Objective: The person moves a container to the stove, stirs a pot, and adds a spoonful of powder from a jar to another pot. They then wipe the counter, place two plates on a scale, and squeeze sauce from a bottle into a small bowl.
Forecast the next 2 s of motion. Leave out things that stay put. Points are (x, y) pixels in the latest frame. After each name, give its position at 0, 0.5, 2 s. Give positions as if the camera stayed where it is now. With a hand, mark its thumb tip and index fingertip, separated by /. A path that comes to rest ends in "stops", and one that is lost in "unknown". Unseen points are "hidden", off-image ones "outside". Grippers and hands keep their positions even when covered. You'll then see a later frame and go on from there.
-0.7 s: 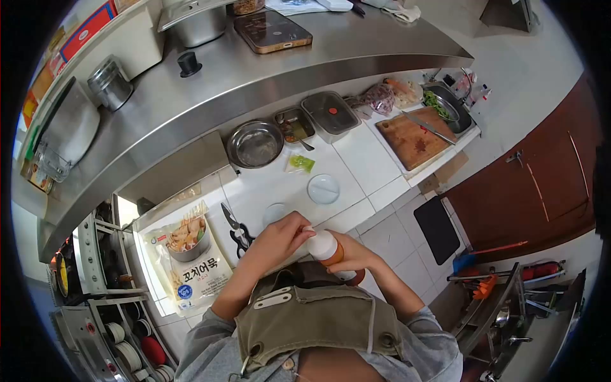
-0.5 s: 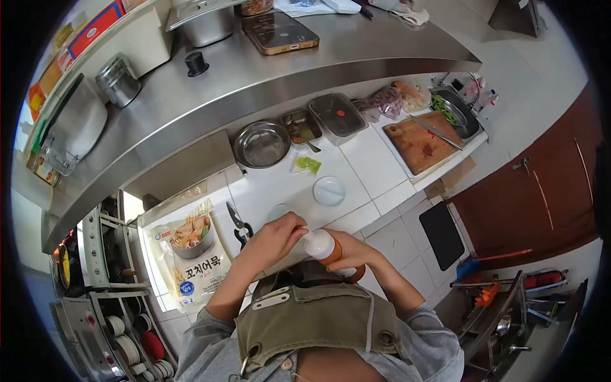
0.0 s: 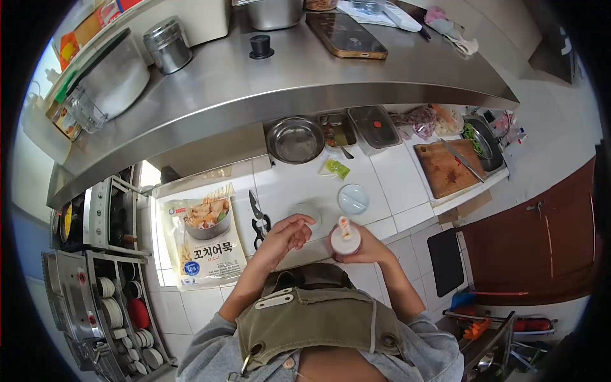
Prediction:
red sauce squeeze bottle: (346, 241) (353, 228) (312, 190)
left hand: (303, 224)/(312, 226) (262, 231)/(268, 227) (211, 252)/(214, 247)
right hand: (341, 261)/(334, 235) (362, 231)/(343, 230) (307, 183)/(329, 162)

